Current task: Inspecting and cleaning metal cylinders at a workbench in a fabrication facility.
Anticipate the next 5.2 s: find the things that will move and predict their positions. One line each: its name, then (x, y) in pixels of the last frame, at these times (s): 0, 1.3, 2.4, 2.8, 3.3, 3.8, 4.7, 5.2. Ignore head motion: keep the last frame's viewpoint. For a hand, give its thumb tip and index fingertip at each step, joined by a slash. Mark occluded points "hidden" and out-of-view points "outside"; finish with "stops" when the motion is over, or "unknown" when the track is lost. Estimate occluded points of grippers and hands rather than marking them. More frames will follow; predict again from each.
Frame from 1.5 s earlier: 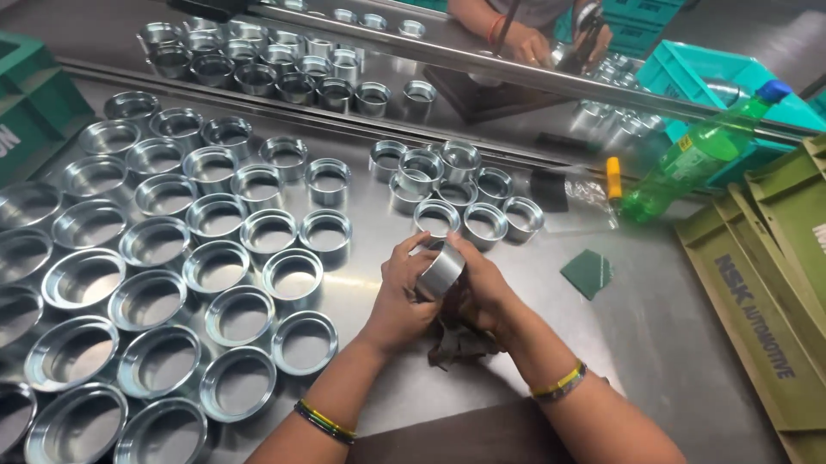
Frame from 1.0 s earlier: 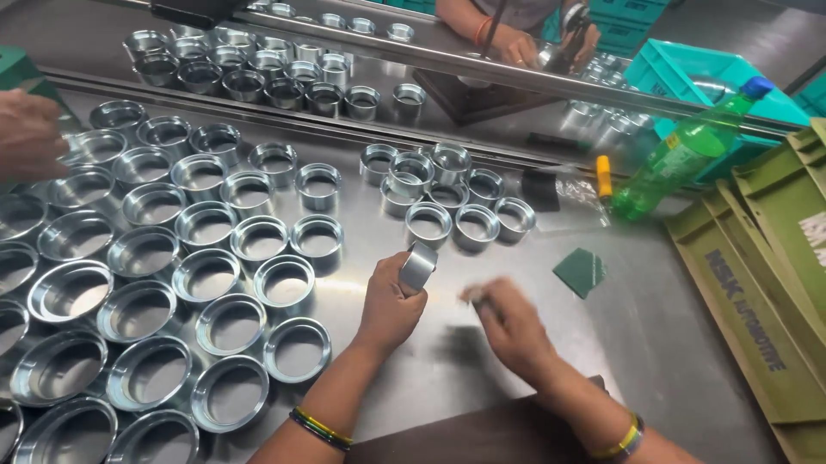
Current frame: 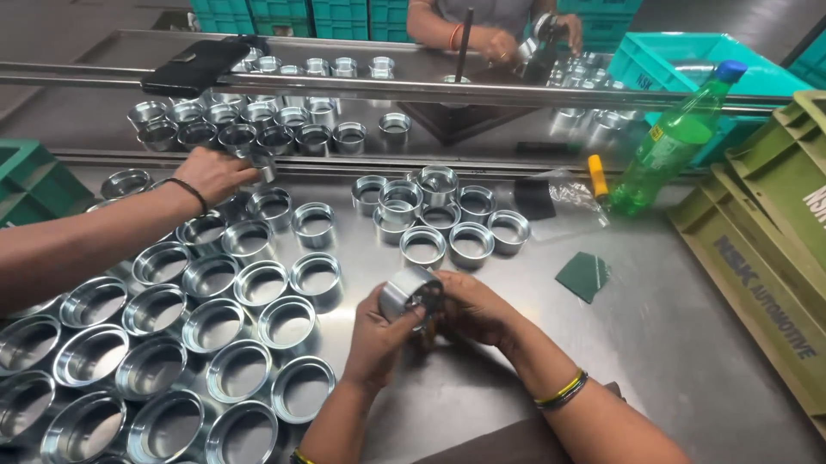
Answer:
orange patterned cloth: (432, 316) (431, 418) stops
shiny metal cylinder: (412, 294) (416, 282) (477, 235) (469, 213) stops
shiny metal cylinder: (315, 280) (315, 280) (315, 280) (363, 280) (414, 286) (420, 286) (405, 290) (409, 252)
left hand: (421, 309)/(419, 287) (423, 315)/(410, 268) (377, 298)/(336, 265) (380, 288)/(371, 295) (421, 315)/(414, 287) (419, 322)/(413, 277) (414, 307)/(411, 281) (345, 277)/(313, 280)
right hand: (440, 273)/(418, 277) (426, 286)/(412, 263) (470, 255)/(476, 244) (424, 288)/(421, 272) (431, 272)/(403, 284) (437, 264)/(409, 279) (433, 266)/(410, 269) (406, 287)/(412, 270)

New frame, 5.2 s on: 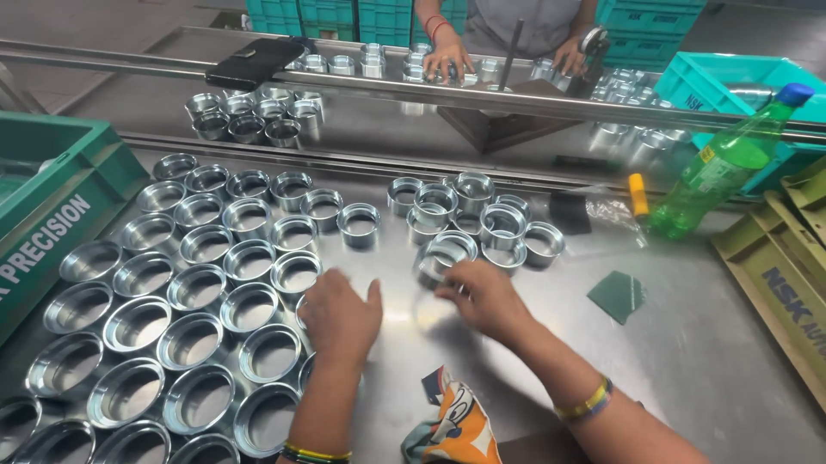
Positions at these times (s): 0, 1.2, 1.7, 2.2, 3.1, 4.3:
shiny metal cylinder: (441, 262) (455, 235) stops
shiny metal cylinder: (316, 316) (421, 289) (424, 286) (408, 320) (479, 289) (479, 289)
shiny metal cylinder: hidden hidden hidden hidden (431, 283) (410, 290)
left hand: (375, 282)/(343, 282) (423, 315)/(420, 282) (426, 317)/(418, 277) (374, 279)/(388, 297) (424, 321)/(420, 277) (402, 288)/(404, 279)
right hand: (436, 297)/(442, 280) (441, 270)/(412, 281) (444, 266)/(414, 274) (434, 297)/(426, 314) (446, 263)/(418, 275) (439, 263)/(418, 281)

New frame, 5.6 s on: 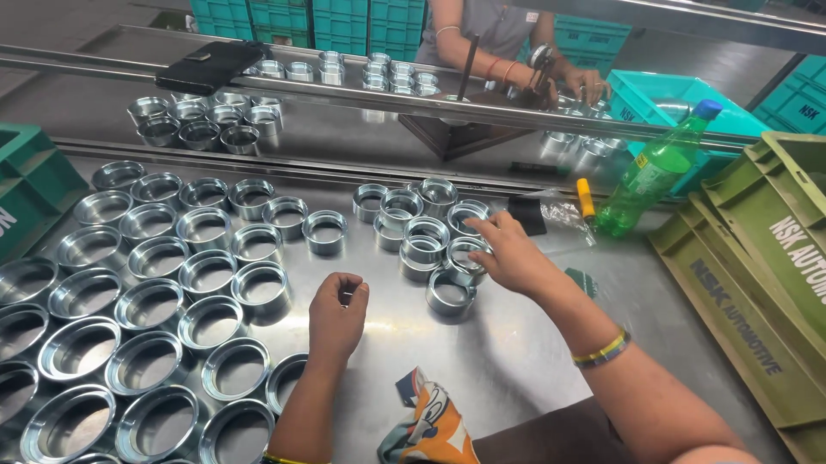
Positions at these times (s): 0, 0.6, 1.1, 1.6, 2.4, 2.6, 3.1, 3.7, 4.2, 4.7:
shiny metal cylinder: (452, 293) (452, 293) (452, 293) (452, 293) (452, 293) (452, 293) (452, 293) (452, 293) (452, 293) (471, 308)
shiny metal cylinder: (401, 209) (401, 209) (401, 209) (408, 208) (337, 149) (343, 145) (327, 125) stops
shiny metal cylinder: (436, 196) (436, 196) (436, 196) (436, 196) (384, 181) (382, 177) hidden hidden hidden hidden
shiny metal cylinder: (502, 248) (502, 248) (502, 248) (502, 248) (502, 248) (502, 248) (502, 248) (502, 248) (502, 248) (513, 267)
left hand: (364, 287)/(360, 285) (373, 293)/(365, 289) (382, 296)/(374, 292) (383, 295)/(375, 291) (386, 294)/(378, 286) (397, 328)/(391, 314) (400, 357)/(394, 344) (396, 318)/(390, 306) stops
right hand: (470, 253)/(466, 220) (466, 253)/(431, 243) (456, 250)/(414, 230) (448, 256)/(420, 255) (381, 174)/(353, 163) (376, 170)/(360, 156) (365, 126)/(356, 122) (483, 233)/(468, 207) (469, 265)/(489, 234) (473, 309)/(469, 277)

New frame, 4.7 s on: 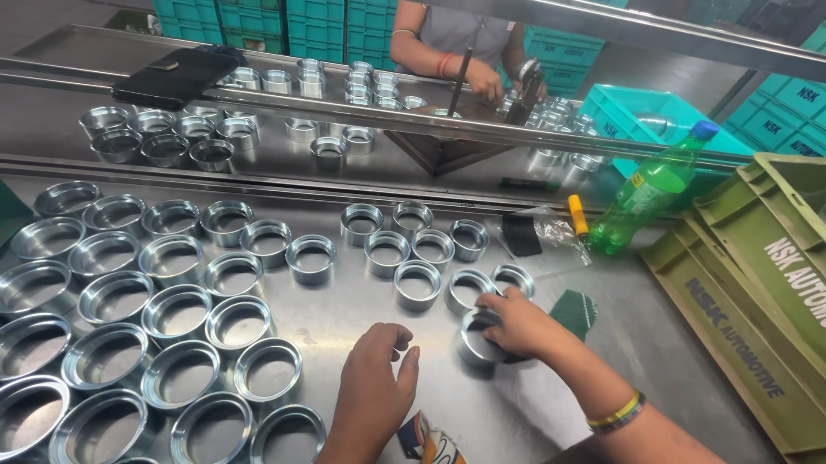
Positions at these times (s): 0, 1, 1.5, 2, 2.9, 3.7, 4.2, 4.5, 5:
shiny metal cylinder: (481, 335) (374, 188) hidden hidden hidden hidden hidden hidden hidden
shiny metal cylinder: (386, 253) (386, 253) (386, 253) (386, 253) (389, 240) (363, 169) hidden hidden hidden
shiny metal cylinder: (361, 223) (361, 223) (361, 223) (361, 223) (361, 223) (361, 223) (351, 213) (427, 256) (417, 232)
shiny metal cylinder: (469, 238) (469, 238) (469, 238) (469, 238) (469, 238) (469, 238) (469, 238) (472, 227) (452, 218)
left hand: (415, 353)/(406, 340) (425, 371)/(417, 359) (425, 365)/(418, 353) (431, 361)/(422, 350) (433, 363)/(422, 348) (433, 363)/(434, 367) (433, 361)/(427, 349) stops
right hand: (485, 338)/(478, 303) (376, 190)/(364, 174) (361, 150)/(358, 141) (410, 277)/(386, 212) (429, 266)/(407, 247) (369, 159)/(352, 152) (350, 240)/(345, 216) (459, 268)/(440, 258) (424, 256)/(434, 239)

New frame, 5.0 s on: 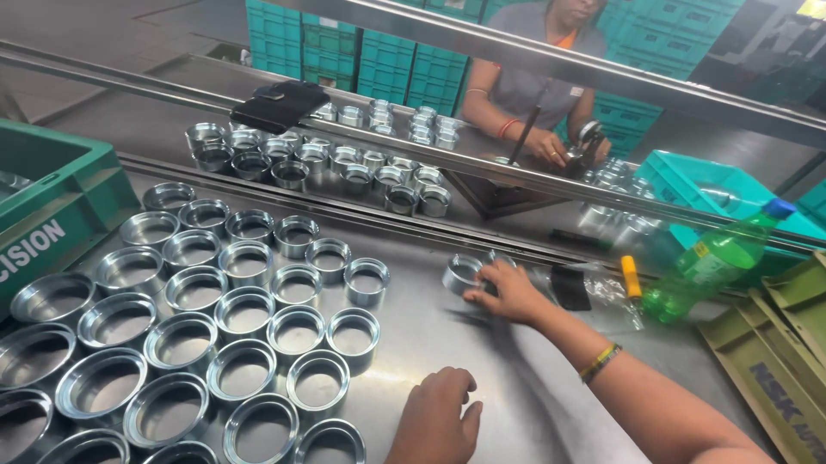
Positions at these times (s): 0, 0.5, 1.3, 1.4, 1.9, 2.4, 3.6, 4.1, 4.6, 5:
shiny metal cylinder: (463, 275) (422, 213) (395, 189) hidden hidden hidden hidden hidden hidden hidden
shiny metal cylinder: (499, 266) (457, 210) hidden hidden hidden hidden hidden hidden hidden hidden
shiny metal cylinder: (365, 281) (365, 281) (365, 281) (365, 281) hidden hidden (456, 344) (463, 352) (473, 355) (471, 359)
shiny metal cylinder: (327, 260) (327, 260) (327, 260) (327, 260) (367, 269) (424, 300) stops
left hand: (476, 407)/(467, 392) (469, 411)/(464, 393) (483, 407)/(464, 401) (488, 417)/(473, 403) (459, 407)/(451, 382) (462, 404)/(440, 375) (468, 375)/(454, 341) (461, 390)/(453, 343) (471, 392)/(462, 344) (466, 402)/(462, 348)
right hand: (469, 299)/(480, 284) (422, 225)/(432, 215) (377, 204)/(378, 185) (346, 252)/(336, 222) (352, 312)/(341, 296) (405, 328)/(390, 314) (503, 315)/(462, 327) (460, 382)/(466, 320) (484, 355)/(465, 329) (487, 330)/(452, 346)

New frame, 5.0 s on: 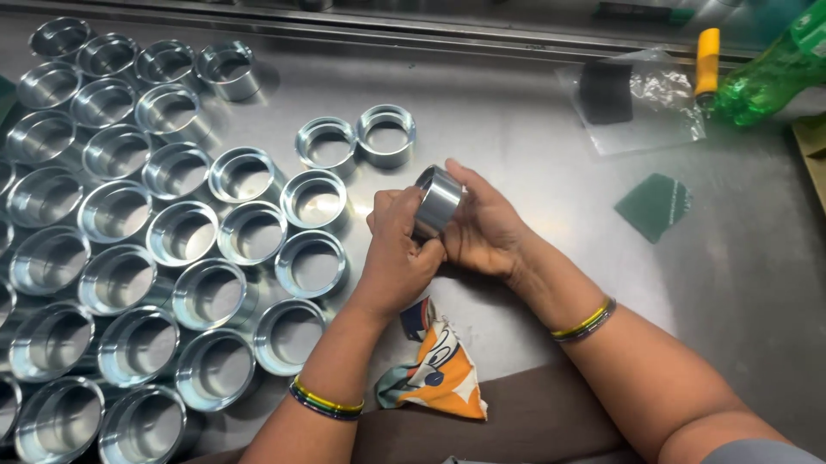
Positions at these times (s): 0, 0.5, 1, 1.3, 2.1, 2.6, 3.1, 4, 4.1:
shiny metal cylinder: (438, 200) (431, 195) (412, 198) (403, 205) (477, 90) stops
shiny metal cylinder: (386, 134) (386, 134) (386, 134) (386, 134) (382, 131) (436, 196) (411, 185) (412, 188) (414, 192)
left hand: (430, 248)/(424, 188) (429, 241)/(421, 186) (367, 192)/(388, 198) (354, 183)/(391, 166) (330, 182)/(369, 170) (447, 244)/(442, 195) (407, 235)/(408, 189) (410, 234)/(408, 195) (414, 233)/(409, 200)
right hand: (451, 163)/(415, 186) (450, 165)/(409, 175) (445, 186)/(427, 205) (411, 242)/(409, 175) (413, 143)/(392, 123) (446, 133)/(426, 162) (426, 151)/(385, 160) (400, 200)/(391, 153) (399, 199)/(392, 155)

